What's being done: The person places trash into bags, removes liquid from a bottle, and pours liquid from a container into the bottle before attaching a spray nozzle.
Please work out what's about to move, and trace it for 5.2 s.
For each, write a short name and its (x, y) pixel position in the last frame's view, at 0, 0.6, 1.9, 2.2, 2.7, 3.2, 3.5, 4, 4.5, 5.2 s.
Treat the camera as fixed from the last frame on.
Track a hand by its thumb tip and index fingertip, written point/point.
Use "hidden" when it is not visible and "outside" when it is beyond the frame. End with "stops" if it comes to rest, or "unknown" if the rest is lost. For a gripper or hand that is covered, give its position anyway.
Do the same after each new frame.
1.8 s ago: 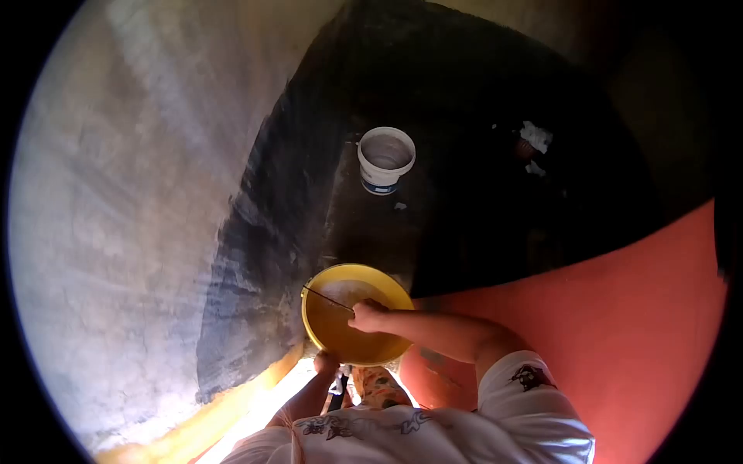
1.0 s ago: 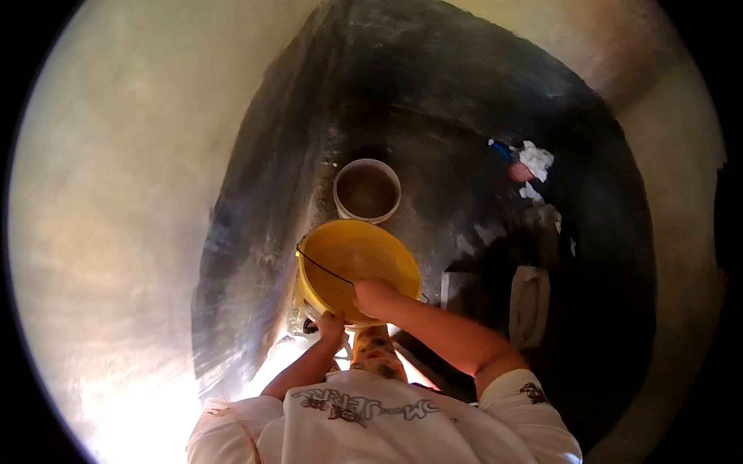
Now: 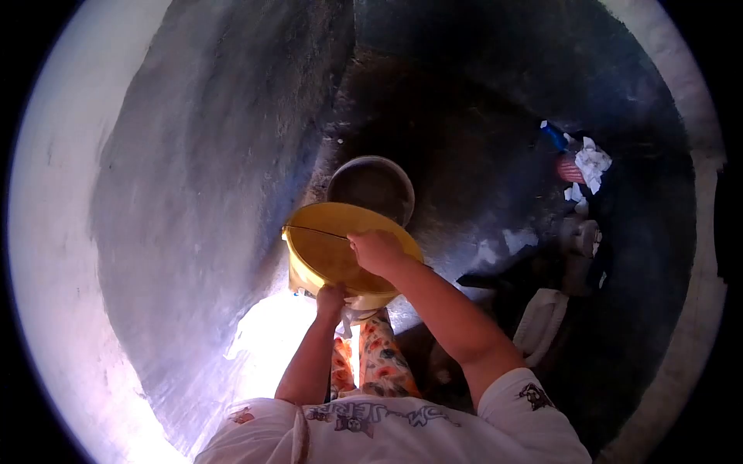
yellow plastic bucket: (348, 255) (347, 258) (345, 250) (343, 255) (399, 250) (509, 151) (495, 113) (424, 107) stops
white plastic bag with cartoon print: (273, 325) (268, 309) (265, 291) (271, 297) (328, 315) (553, 207) (520, 148) (465, 155) (554, 149) (565, 145)
left hand: (346, 286)/(345, 286) (342, 250)/(346, 258) (354, 206)/(357, 208) (359, 221)/(355, 228) (373, 288)/(369, 289) (553, 128)/(550, 139) (512, 93)/(508, 98) (452, 99)/(444, 96) (567, 153)/(560, 155) (574, 145)/(571, 148)
right hand: (354, 245)/(352, 241) (352, 244)/(350, 229) (362, 227)/(366, 216) (367, 244)/(373, 233) (476, 269)/(465, 248) (579, 157)/(570, 134) (566, 129)/(563, 118) (604, 219)/(602, 220) (601, 199)/(600, 201) (603, 181)/(601, 182)

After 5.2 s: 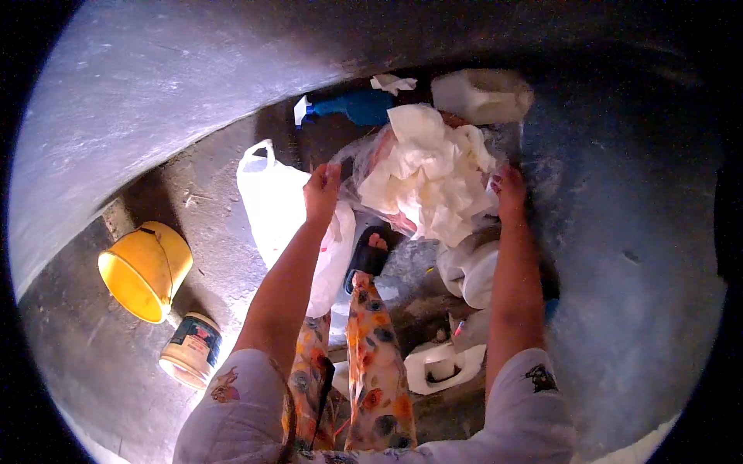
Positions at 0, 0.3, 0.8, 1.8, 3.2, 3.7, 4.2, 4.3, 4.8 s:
white plastic bag with cartoon print: (288, 220) (278, 242) (226, 279) (179, 304) (126, 272) (119, 273) (117, 256) (122, 253) (186, 301)
clear trash bag full of tissues: (424, 176) (388, 206) (327, 273) (315, 280) (211, 183) (206, 186) (218, 176) stops
red mesh wastebasket: (397, 209) (394, 177) (320, 220) (272, 256) (305, 272) (305, 272) (305, 272) (305, 272) (344, 257)
left hand: (337, 167)/(339, 173) (308, 210)/(318, 205) (269, 315)/(263, 308) (250, 338)/(246, 329) (140, 246)/(141, 243) (131, 247)/(130, 243) (147, 256)/(128, 245) (153, 258)/(129, 245) (255, 362)/(243, 348)
right hand: (506, 165)/(503, 166) (475, 199)/(473, 195) (377, 261)/(380, 265) (361, 277)/(364, 269) (192, 188)/(186, 162) (180, 183)/(171, 159) (206, 172)/(190, 152) (213, 178)/(198, 152) (387, 260)/(393, 251)

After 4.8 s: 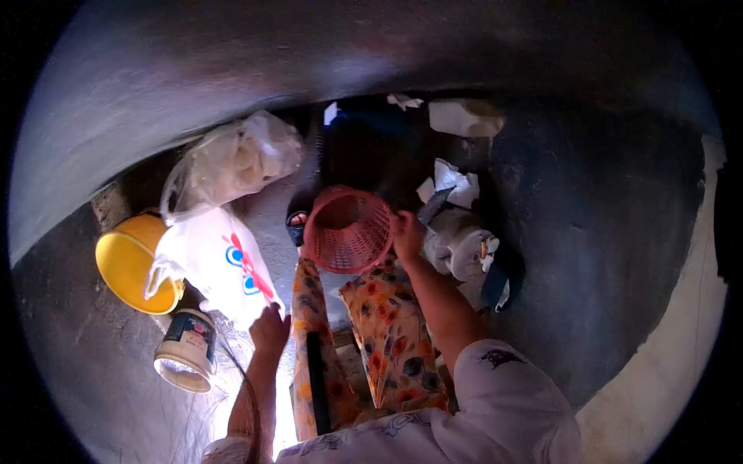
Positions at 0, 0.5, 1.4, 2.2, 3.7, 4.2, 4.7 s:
white plastic bag with cartoon print: (218, 264) (294, 249) (294, 231) (267, 242) (176, 284) (194, 278) (194, 283)
clear trash bag full of tissues: (236, 162) (236, 162) (236, 162) (236, 162) (220, 161) (236, 164) (221, 166)
bunch of white tissue scraps: (450, 184) (450, 184) (437, 173) (399, 103) (172, 199) hidden hidden
left hand: (288, 316)/(275, 306) (345, 312)/(340, 311) (350, 296)/(339, 301) (329, 306)/(318, 307) (200, 192)/(204, 178) (197, 196)/(203, 198) (195, 208)/(202, 204)
right hand: (396, 219)/(399, 213) (451, 202)/(453, 204) (438, 178)/(443, 169) (388, 108)/(396, 95) (206, 174)/(199, 164) (221, 180)/(223, 171) (218, 166)/(219, 164)

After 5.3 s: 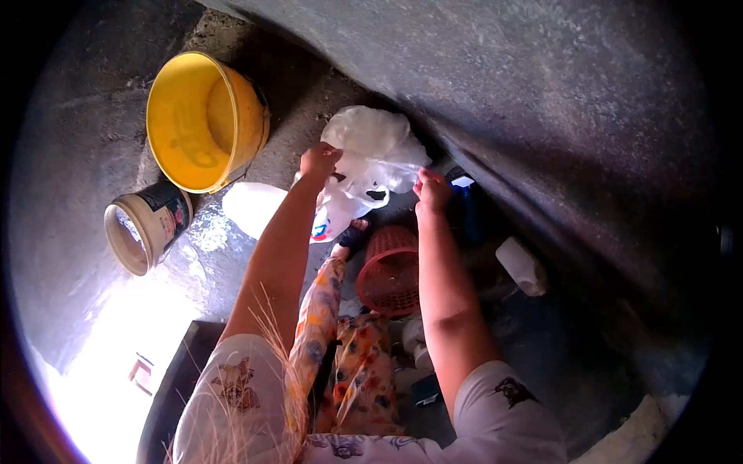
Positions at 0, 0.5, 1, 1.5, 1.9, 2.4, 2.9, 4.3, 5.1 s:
white plastic bag with cartoon print: (284, 212) (306, 256) (343, 362) (397, 406) (416, 359) (415, 328) (407, 289) (411, 298) (417, 272)
red mesh wastebasket: (390, 271) (390, 271) (390, 271) (390, 271) (390, 271) (390, 271) (390, 271) (390, 271) (424, 270)
left hand: (344, 153)/(339, 155) (326, 306)/(317, 283) (344, 424)/(336, 414) (337, 424)/(336, 417) (375, 362)/(372, 356) (396, 325)/(395, 316) (398, 292)/(395, 288) (405, 298)/(418, 278) (359, 300)/(366, 292)
right hand: (418, 170)/(422, 170) (349, 276)/(343, 263) (381, 368)/(377, 362) (439, 431)/(446, 415) (418, 412)/(425, 396) (405, 365)/(406, 358) (392, 274)/(395, 271) (406, 321)/(410, 307) (453, 285)/(452, 280)

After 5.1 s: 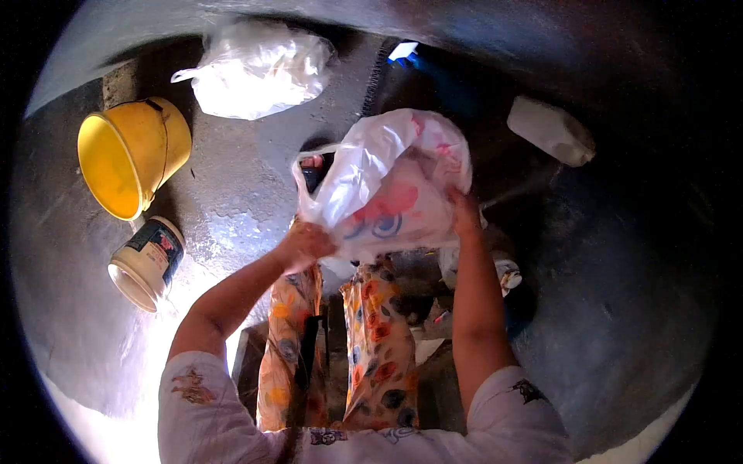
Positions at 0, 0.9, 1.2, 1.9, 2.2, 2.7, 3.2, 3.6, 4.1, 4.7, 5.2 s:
white plastic bag with cartoon print: (389, 186) (407, 172) (416, 164) (389, 163) (413, 173) stops
red mesh wastebasket: (401, 180) (406, 177) (418, 168) (389, 159) (416, 173) stops
blue plastic bottle: (447, 87) (447, 87) (447, 87) (444, 91) (553, 133) outside outside outside outside outside (548, 315)
white and blue spray nozzle: (403, 52) (403, 52) (403, 52) (417, 64) (588, 149) hidden hidden outside outside (536, 434) (522, 172)
left hand: (321, 251)/(327, 237) (335, 148)/(335, 147) (364, 217)/(351, 191) (339, 213)/(332, 184) (353, 226)/(353, 205) unknown
right hand: (452, 186)/(453, 179) (448, 196)/(465, 188) (481, 147)/(491, 137) (423, 82)/(426, 63) (552, 135)/(577, 123) unknown

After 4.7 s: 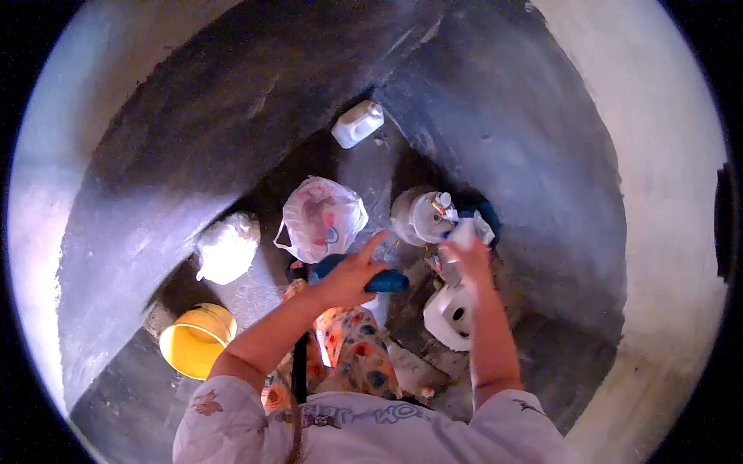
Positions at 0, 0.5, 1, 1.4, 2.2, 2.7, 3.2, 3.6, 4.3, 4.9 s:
blue plastic bottle: (354, 276) (347, 200) (339, 185) (336, 181) (328, 193) (328, 194) (330, 192) (333, 191) (336, 191) (335, 203)
white and blue spray nozzle: (463, 235) (319, 179) stops
left hand: (372, 294)/(387, 271) (359, 206)/(352, 188) (346, 189)/(337, 177) (343, 185)/(333, 173) (335, 197)/(325, 186) (335, 198)/(326, 187) (336, 196)/(329, 185) (339, 195)/(331, 184) (341, 197)/(335, 187) (341, 208)/(334, 199)
right hand: (446, 243)/(460, 238) (392, 143)/(400, 140) (371, 111)/(379, 109) (371, 112)/(375, 103) (370, 109)/(378, 115) (370, 107)/(377, 105) (377, 116)/(375, 106) (370, 109)/(378, 113) (377, 114)/(378, 114) (359, 119)/(357, 120)

